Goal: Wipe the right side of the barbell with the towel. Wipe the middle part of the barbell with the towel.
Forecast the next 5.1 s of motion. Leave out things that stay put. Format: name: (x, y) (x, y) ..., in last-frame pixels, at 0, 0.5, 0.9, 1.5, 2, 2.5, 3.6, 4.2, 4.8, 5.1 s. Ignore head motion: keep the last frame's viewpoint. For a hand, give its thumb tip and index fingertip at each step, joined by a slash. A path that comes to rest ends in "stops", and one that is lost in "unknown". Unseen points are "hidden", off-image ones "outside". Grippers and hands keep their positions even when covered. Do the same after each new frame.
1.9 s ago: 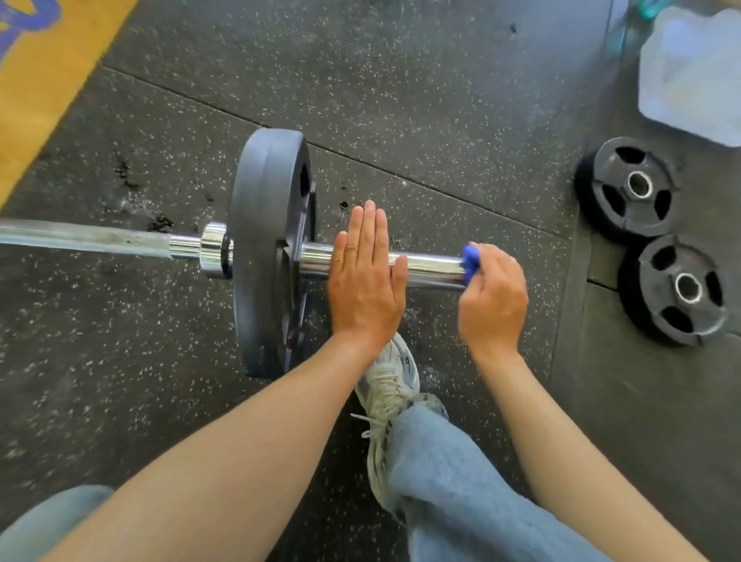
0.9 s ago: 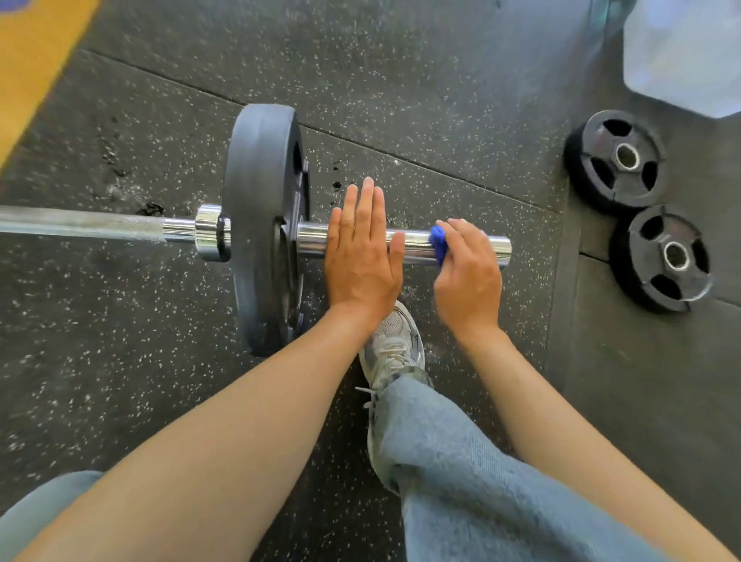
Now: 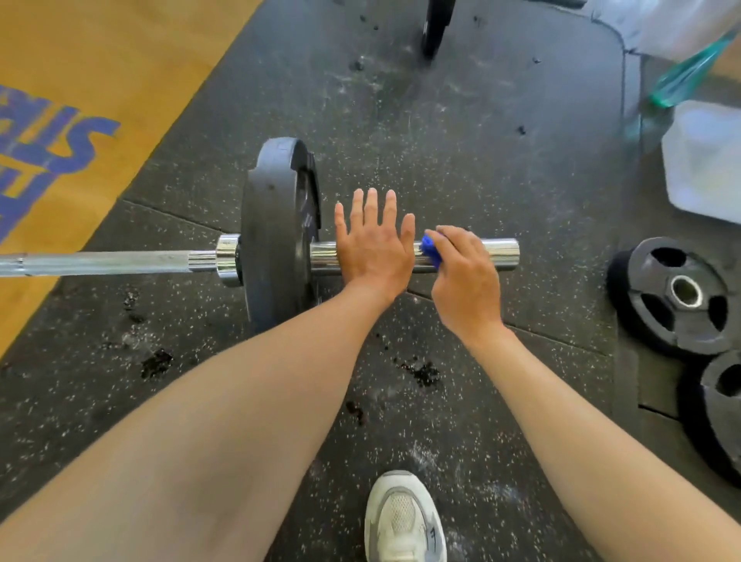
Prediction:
small blue cleaning pad: (431, 247) (457, 205) (480, 173) outside hidden hidden outside outside outside outside
steel barbell with black plates: (229, 260) (235, 217) (229, 184) hidden hidden hidden hidden hidden hidden hidden
steel barbell with black plates: (438, 21) (438, 21) (438, 21) (438, 21) (438, 21) (438, 21) (438, 21) (438, 21) outside outside
left hand: (406, 216)/(386, 191) (401, 175)/(380, 160) (412, 157)/(381, 136) unknown
right hand: (441, 254)/(434, 238) (468, 214)/(461, 199) (501, 182)/(485, 157) outside unknown

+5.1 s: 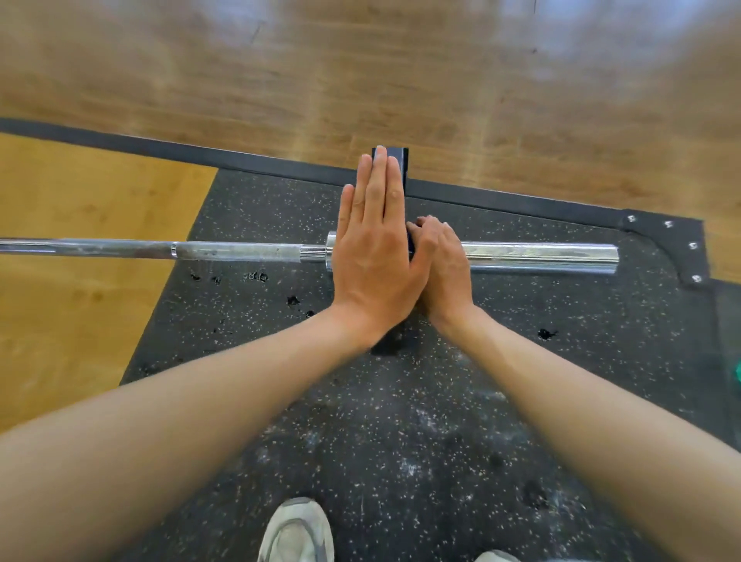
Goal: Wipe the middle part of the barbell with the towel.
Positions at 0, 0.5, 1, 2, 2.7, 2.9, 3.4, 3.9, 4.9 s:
small blue cleaning pad: (413, 259) (415, 249) (464, 275) (442, 331) (420, 378) (472, 375) (452, 352) (427, 339) (431, 403)
steel barbell with black plates: (330, 251) (333, 260) (334, 279) (303, 331) (319, 361) (319, 360) (324, 348) (325, 336) (307, 388)
left hand: (422, 216)/(383, 160) (429, 241)/(393, 183) (430, 308)/(393, 240) (419, 348)/(392, 269) (402, 445)/(381, 375) (402, 440)/(384, 372) (421, 430)/(391, 352) (425, 408)/(396, 334) (390, 472)/(371, 396)
right hand: (410, 250)/(413, 233) (426, 272)/(421, 243) (472, 312)/(471, 271) (459, 371)/(449, 324) (437, 413)/(418, 372) (488, 411)/(478, 364) (466, 362)/(454, 352) (443, 347)/(428, 331) (451, 429)/(434, 387)

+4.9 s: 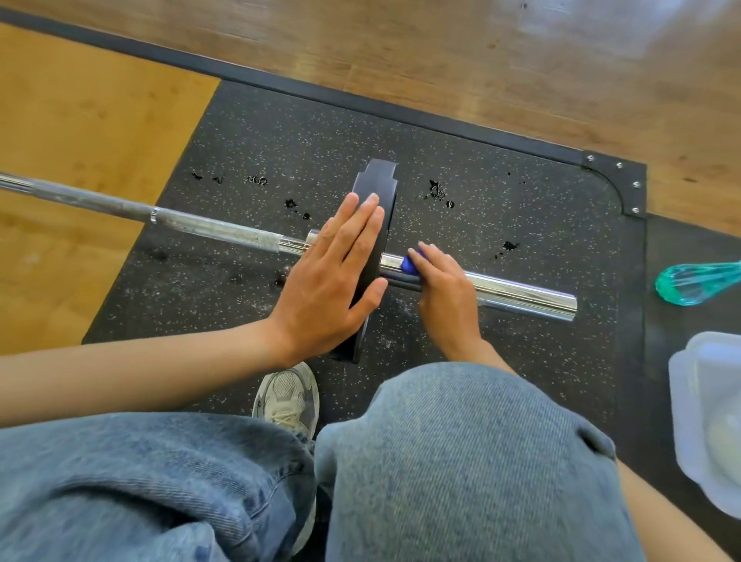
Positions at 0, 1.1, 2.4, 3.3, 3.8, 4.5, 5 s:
small blue cleaning pad: (411, 264) (409, 201) (446, 110) (444, 134) (441, 160) (416, 177) (428, 196)
steel barbell with black plates: (308, 246) (307, 188) (339, 106) (341, 134) (335, 153) (325, 167) (314, 191)
left hand: (380, 270)/(370, 207) (407, 152)/(391, 92) (441, 14)/outside (440, 106)/(421, 50) (426, 174)/(414, 109) (433, 106)/(396, 61) (423, 143)/(400, 93)
right hand: (426, 286)/(415, 249) (423, 215)/(414, 187) (451, 116)/(450, 103) (436, 167)/(432, 135) (430, 188)/(425, 157) (430, 201)/(419, 176) (419, 232)/(408, 193)

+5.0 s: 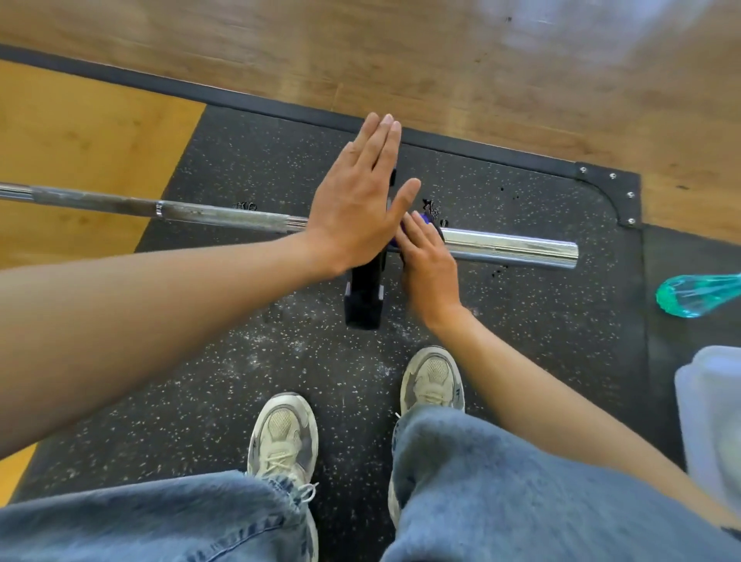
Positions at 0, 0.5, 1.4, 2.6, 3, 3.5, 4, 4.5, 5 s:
small blue cleaning pad: (421, 221) (426, 258) (417, 259) (435, 169) (486, 165) (443, 178) (460, 198) (423, 222) (429, 225)
steel barbell with black plates: (303, 225) (312, 252) (307, 253) (327, 170) (329, 165) (329, 172) (328, 198) (320, 220) (315, 231)
left hand: (414, 176)/(388, 124) (400, 250)/(376, 195) (385, 241)/(359, 192) (410, 127)/(375, 84) (411, 116)/(380, 74) (408, 143)/(380, 98) (402, 214)/(378, 161) (400, 246)/(369, 197) (390, 204)/(357, 154)
right hand: (414, 258)/(400, 220) (432, 288)/(428, 249) (418, 275)/(417, 246) (433, 193)/(420, 166) (494, 177)/(480, 170) (455, 195)/(443, 173) (465, 216)/(457, 199) (426, 240)/(428, 215) (411, 260)/(402, 220)

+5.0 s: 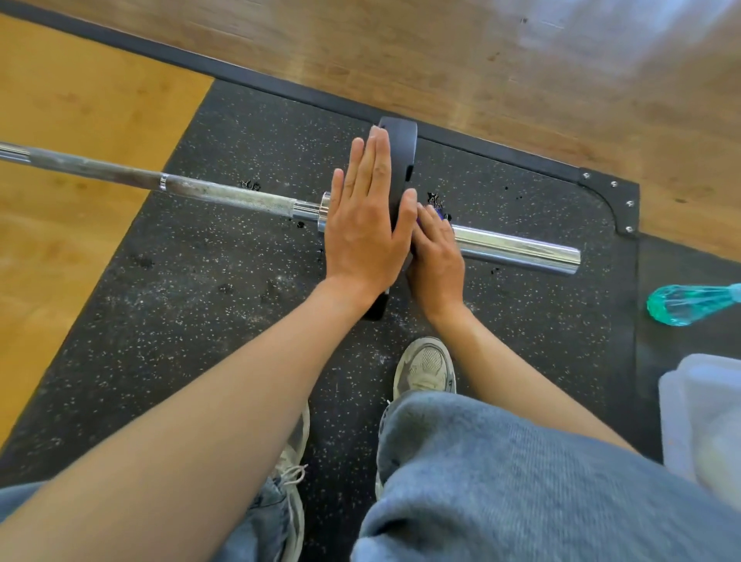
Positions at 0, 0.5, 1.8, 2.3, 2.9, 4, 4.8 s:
small blue cleaning pad: (435, 216) (403, 247) (461, 198) (479, 181) (518, 175) (452, 181) (543, 216)
steel barbell with black plates: (323, 212) (322, 236) (338, 186) (342, 164) (344, 153) (342, 167) (334, 191)
left hand: (403, 189)/(374, 135) (392, 262)/(362, 204) (423, 211)/(394, 154) (418, 175)/(392, 122) (419, 146)/(403, 96) (407, 186)/(400, 135) (466, 180)/(450, 157)
right hand: (415, 250)/(410, 209) (412, 276)/(408, 239) (474, 218)/(465, 193) (487, 203)/(482, 174) (518, 187)/(520, 164) (467, 200)/(459, 171) (547, 234)/(547, 212)

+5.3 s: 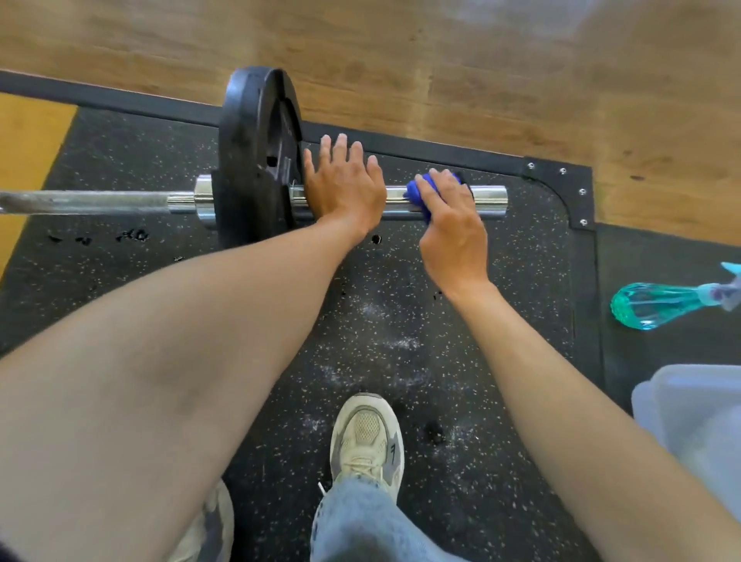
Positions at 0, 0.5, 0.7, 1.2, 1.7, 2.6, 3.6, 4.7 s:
small blue cleaning pad: (421, 191) (455, 140) (413, 130) (443, 110) (452, 151) (472, 328) (477, 397) (455, 219)
steel barbell with black plates: (206, 202) (212, 156) (212, 138) (213, 116) (215, 167) (193, 325) (180, 386) (209, 227)
left hand: (368, 157)/(352, 142) (367, 111)/(345, 112) (368, 94)/(344, 93) (372, 81)/(341, 91) (381, 118)/(349, 125) (383, 312)/(359, 269) (380, 398)/(352, 344) (389, 190)/(363, 184)
right hand: (436, 210)/(427, 181) (465, 165)/(462, 128) (434, 152)/(416, 120) (446, 139)/(444, 96) (463, 163)/(452, 139) (482, 342)/(475, 320) (494, 422)/(480, 387) (466, 240)/(460, 209)

